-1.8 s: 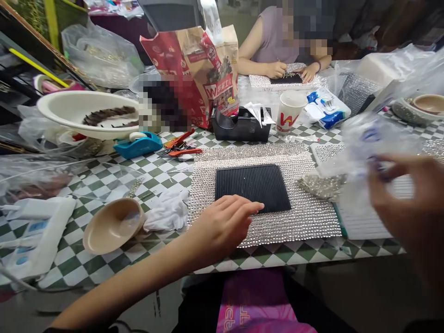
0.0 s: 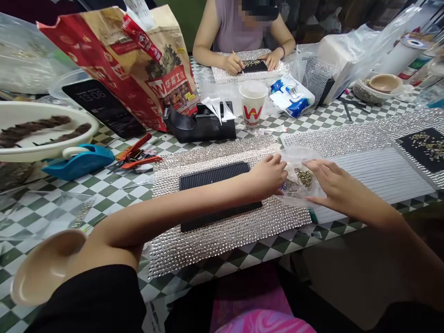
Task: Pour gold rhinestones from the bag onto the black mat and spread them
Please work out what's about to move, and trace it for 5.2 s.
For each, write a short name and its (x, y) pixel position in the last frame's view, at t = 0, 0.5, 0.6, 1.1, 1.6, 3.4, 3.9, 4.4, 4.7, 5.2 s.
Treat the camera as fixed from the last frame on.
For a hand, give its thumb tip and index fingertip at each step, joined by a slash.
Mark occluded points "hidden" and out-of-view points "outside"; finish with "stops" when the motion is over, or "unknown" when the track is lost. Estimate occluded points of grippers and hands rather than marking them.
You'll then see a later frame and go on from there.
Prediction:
clear plastic bag of gold rhinestones with blue writing: (300, 176) (302, 173) (303, 172) (295, 173) (288, 177) (293, 178) stops
left hand: (280, 195)/(281, 174) (290, 190)/(296, 179) (288, 184)/(287, 181) (283, 193)/(292, 183) (267, 203)/(281, 190) (203, 221)/(212, 209) (198, 212)/(209, 208) (192, 205)/(200, 206) (187, 195)/(197, 196) (209, 188)/(211, 183)
right hand: (306, 198)/(302, 167) (312, 175)/(305, 152) (318, 176)/(310, 148) (300, 184)/(291, 160) (297, 189)/(285, 165) unknown

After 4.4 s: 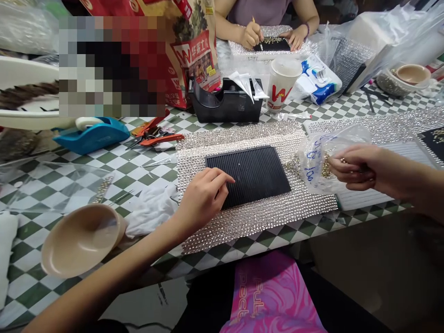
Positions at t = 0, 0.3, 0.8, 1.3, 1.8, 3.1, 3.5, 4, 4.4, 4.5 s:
left hand: (227, 183)/(233, 184) (223, 172)/(232, 174) (238, 168)/(238, 164) (236, 166)/(237, 167) (193, 160)/(195, 158) (164, 174)/(165, 174) (166, 175)/(166, 174) (165, 175)/(165, 174) stops
right hand: (340, 168)/(359, 171) (275, 160)/(285, 156) (238, 156)/(244, 164) (234, 153)/(243, 159) (243, 160)/(249, 169) (242, 169)/(238, 171) (243, 172)/(236, 172) (240, 171)/(234, 171) (238, 172)/(233, 170) (236, 172)/(234, 171)

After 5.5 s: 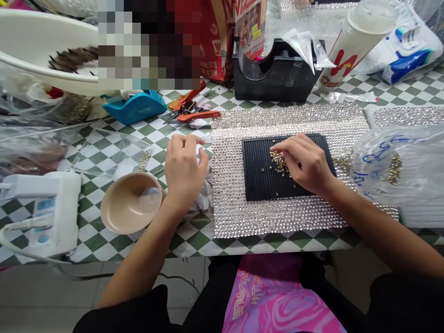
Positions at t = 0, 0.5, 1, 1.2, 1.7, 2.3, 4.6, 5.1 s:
left hand: (201, 149)/(202, 143) (270, 214)/(280, 208) (262, 184)/(274, 174) (264, 172)/(275, 163) (285, 162)/(294, 155) (281, 155)/(279, 153) (277, 154)/(287, 143) (275, 155)/(282, 146)
right hand: (286, 155)/(274, 153) (289, 151)/(275, 142) (288, 150)/(275, 145) (286, 154)/(274, 145) (287, 160)/(277, 136) (290, 151)/(284, 140) (388, 162)/(384, 164) (394, 166)/(382, 168)

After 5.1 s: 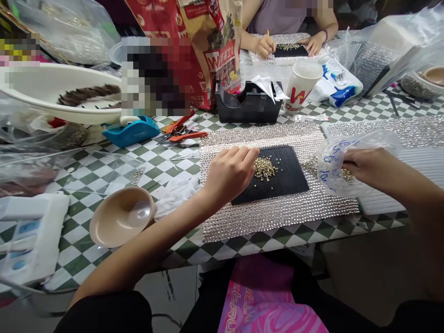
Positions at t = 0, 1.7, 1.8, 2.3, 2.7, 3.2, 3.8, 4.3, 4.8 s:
left hand: (249, 162)/(255, 155) (247, 162)/(250, 159) (247, 162)/(250, 159) (247, 160)/(248, 159) stops
right hand: (341, 164)/(336, 167) (350, 158)/(342, 160) (351, 158)/(343, 159) (356, 151)/(348, 152) (277, 158)/(275, 163) (273, 160)/(267, 165) (275, 161)/(268, 165) (275, 161)/(265, 164) (270, 161)/(270, 164)

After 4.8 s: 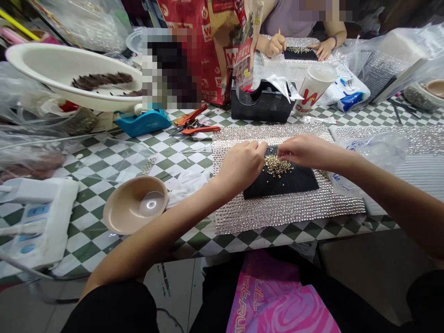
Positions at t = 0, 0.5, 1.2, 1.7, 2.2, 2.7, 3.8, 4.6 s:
left hand: (261, 154)/(259, 155) (262, 154)/(259, 155) (260, 155)/(258, 157) (260, 155)/(259, 157) (256, 153)/(258, 155) (270, 158)/(260, 162) (259, 148)/(258, 147) (258, 148)/(259, 148)
right hand: (284, 158)/(283, 161) (287, 156)/(281, 161) (290, 156)/(283, 162) (287, 156)/(280, 159) (289, 152)/(293, 158) (374, 160)/(365, 142) (420, 172)/(401, 160) (389, 179)/(387, 164)

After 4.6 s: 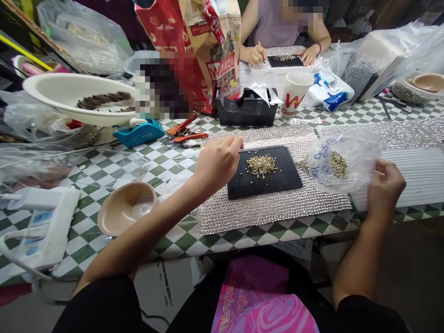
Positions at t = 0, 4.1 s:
right hand: (374, 175)/(371, 159) (311, 149)/(297, 147)

